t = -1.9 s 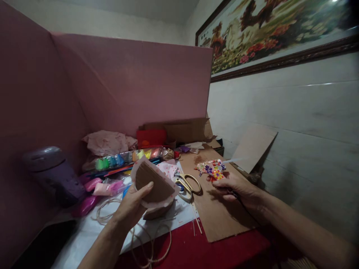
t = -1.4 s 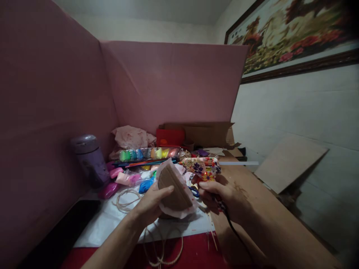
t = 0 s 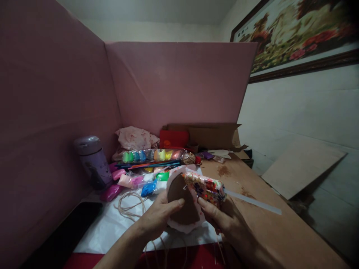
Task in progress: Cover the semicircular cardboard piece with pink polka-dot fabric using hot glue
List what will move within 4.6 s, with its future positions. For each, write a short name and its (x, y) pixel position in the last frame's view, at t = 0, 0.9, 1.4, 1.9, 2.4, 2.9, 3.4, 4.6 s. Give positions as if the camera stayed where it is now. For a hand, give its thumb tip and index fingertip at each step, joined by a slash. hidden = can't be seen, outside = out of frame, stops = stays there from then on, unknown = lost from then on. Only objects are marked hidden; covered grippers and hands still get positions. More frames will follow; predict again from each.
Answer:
left hand: (186, 201)/(190, 187) (185, 201)/(190, 188) (185, 202)/(188, 188) (187, 204)/(191, 189) (185, 202)/(188, 187) (183, 199)/(188, 189) (182, 198)/(188, 190) (178, 196)/(183, 183)
right hand: (202, 200)/(195, 190) (202, 200)/(194, 204) (202, 200)/(192, 194) (202, 199)/(195, 203) (201, 201)/(191, 198) (202, 202)/(190, 191) (204, 202)/(194, 188) unknown

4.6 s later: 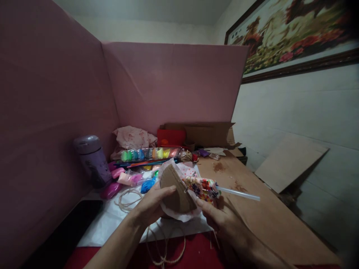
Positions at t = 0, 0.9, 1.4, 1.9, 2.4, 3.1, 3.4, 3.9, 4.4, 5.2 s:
floral hot glue gun: hidden (201, 186) (204, 190) (207, 194) (207, 196) (207, 195) (207, 198) (211, 199) (210, 203) (209, 202)
left hand: (177, 189)/(181, 178) (181, 195)/(184, 186) (180, 194)/(184, 183) (179, 193)/(183, 181) (179, 192)/(183, 183) (180, 193)/(184, 185) (180, 192)/(183, 182) stops

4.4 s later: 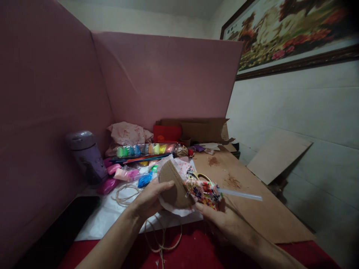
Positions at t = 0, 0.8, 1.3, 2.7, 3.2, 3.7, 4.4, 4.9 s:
floral hot glue gun: (205, 193) (204, 192) hidden (205, 190) (213, 197) (212, 196) (213, 197) (215, 200)
left hand: (175, 184)/(180, 174) (175, 184)/(179, 173) (174, 182)/(176, 169) (173, 181)/(178, 171) (172, 180)/(176, 170) stops

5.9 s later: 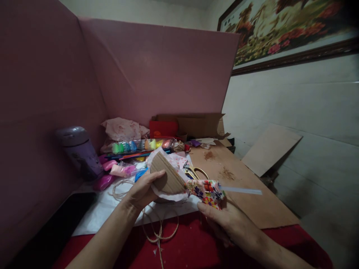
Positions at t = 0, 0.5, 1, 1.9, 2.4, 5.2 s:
semicircular cardboard piece with pink fabric: (167, 176) (167, 175) (165, 174) (165, 177) (166, 175) (149, 170)
left hand: (166, 172)/(169, 164) (165, 172)/(168, 164) (164, 171)/(167, 164) (164, 173)/(167, 163) (165, 172)/(167, 163) (142, 171)/(153, 156)
right hand: (199, 201)/(218, 230) (202, 201)/(219, 228) (203, 201)/(219, 228) (201, 203)/(213, 228) (202, 199)/(219, 228) (144, 150)/(142, 148)

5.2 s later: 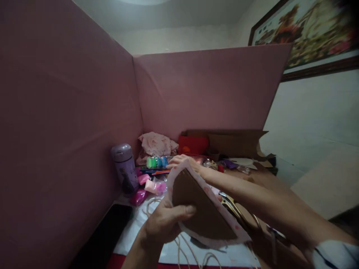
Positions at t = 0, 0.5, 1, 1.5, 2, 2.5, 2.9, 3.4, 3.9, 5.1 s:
semicircular cardboard piece with pink fabric: (201, 207) (187, 187) (187, 184) (188, 183) (188, 184) (192, 191) (185, 184) (192, 189) (193, 190) (201, 201)
clear bag of pale pink and magenta clay: (155, 187) (160, 188) stops
left hand: (194, 208)/(201, 187) (189, 199)/(199, 178) (189, 194)/(199, 179) (190, 194)/(202, 180) (190, 195)/(200, 178) (187, 191)/(193, 178) (181, 181)/(182, 167) (188, 186)/(188, 170) (190, 188)/(192, 174) (197, 196)/(203, 182)
right hand: (180, 169)/(177, 166) (148, 179)/(146, 179) unknown

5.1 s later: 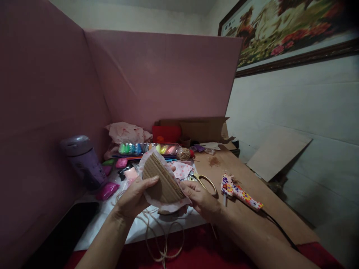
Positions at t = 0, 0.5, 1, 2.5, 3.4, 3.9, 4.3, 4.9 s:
semicircular cardboard piece with pink fabric: (163, 182) (162, 181) (165, 182) (172, 192) (173, 195) (177, 199) (178, 201) (181, 204)
left hand: (159, 177)/(166, 165) (161, 178)/(170, 169) (163, 180)/(170, 166) (174, 192)/(180, 181) (178, 194)/(182, 185) (181, 199)/(185, 184) (181, 200)/(186, 186) (186, 201)/(189, 187)
right hand: (180, 184)/(179, 197) (179, 188)/(183, 200) (184, 176)/(178, 188) (181, 179)/(182, 197) (182, 183)/(183, 195) (185, 173)/(188, 188) (186, 174)/(187, 191) (185, 178)/(184, 191)

